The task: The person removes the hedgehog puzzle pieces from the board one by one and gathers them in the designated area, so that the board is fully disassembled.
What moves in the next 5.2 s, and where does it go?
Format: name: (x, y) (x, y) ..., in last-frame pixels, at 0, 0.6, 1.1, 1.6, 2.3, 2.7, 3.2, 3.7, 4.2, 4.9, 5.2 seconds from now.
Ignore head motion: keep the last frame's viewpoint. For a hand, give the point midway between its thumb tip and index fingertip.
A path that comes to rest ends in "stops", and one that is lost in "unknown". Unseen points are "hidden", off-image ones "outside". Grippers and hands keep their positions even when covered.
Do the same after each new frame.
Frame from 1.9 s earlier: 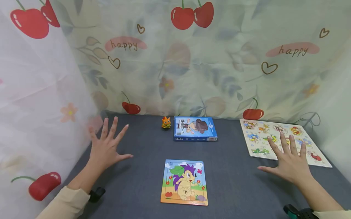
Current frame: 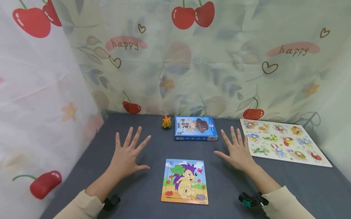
blue jigsaw corner piece with green leaf: (175, 167) (175, 167) (175, 167) (175, 167) (175, 167) (175, 167) (174, 166) (174, 166) (173, 165) (197, 159) (204, 160)
left hand: (151, 151) (158, 157) (169, 170) (175, 179) (176, 185) stops

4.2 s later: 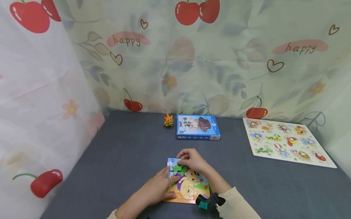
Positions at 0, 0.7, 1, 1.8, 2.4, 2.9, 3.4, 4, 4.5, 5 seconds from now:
blue jigsaw corner piece with green leaf: (175, 165) (200, 159) (207, 160) (222, 163) stops
right hand: (177, 159) (201, 153) (207, 153) (220, 155) (219, 158) (219, 158) (209, 157) (189, 161) (185, 164) (184, 163)

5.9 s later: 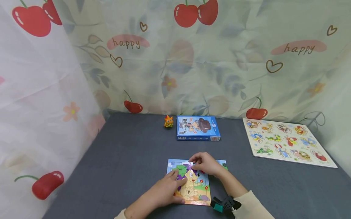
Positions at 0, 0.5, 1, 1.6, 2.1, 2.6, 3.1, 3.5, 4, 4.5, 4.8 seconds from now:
jigsaw edge piece with purple spikes and green tab: (187, 167) (187, 166) (196, 164) (210, 163) (225, 162) (237, 164) (242, 165) stops
right hand: (189, 162) (190, 161) (198, 158) (211, 156) (224, 156) (236, 157) (241, 159) (240, 160) stops

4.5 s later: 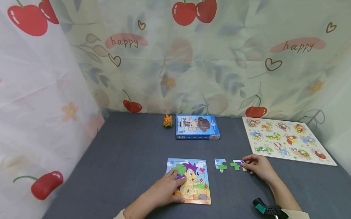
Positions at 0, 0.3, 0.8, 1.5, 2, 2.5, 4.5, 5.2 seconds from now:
right hand: (238, 160) (238, 160) (238, 157) (219, 155) (205, 157) (198, 160) stops

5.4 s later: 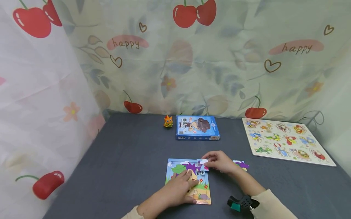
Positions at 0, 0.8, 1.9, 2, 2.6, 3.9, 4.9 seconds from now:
blue jigsaw corner piece with pink butterfly: (202, 165) (225, 161) (253, 162) (255, 163) (260, 164) stops
right hand: (201, 159) (223, 154) (251, 155) (253, 156) (257, 158) (258, 161) (258, 161)

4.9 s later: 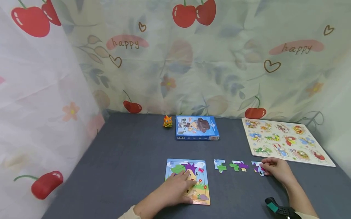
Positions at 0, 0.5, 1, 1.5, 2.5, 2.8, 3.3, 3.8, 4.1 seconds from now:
left hand: (195, 189) (178, 173) (174, 172) (174, 174) unknown
right hand: (257, 161) (252, 155) (235, 152) (216, 153) (180, 167) (177, 171) (177, 174) (178, 172) (177, 170)

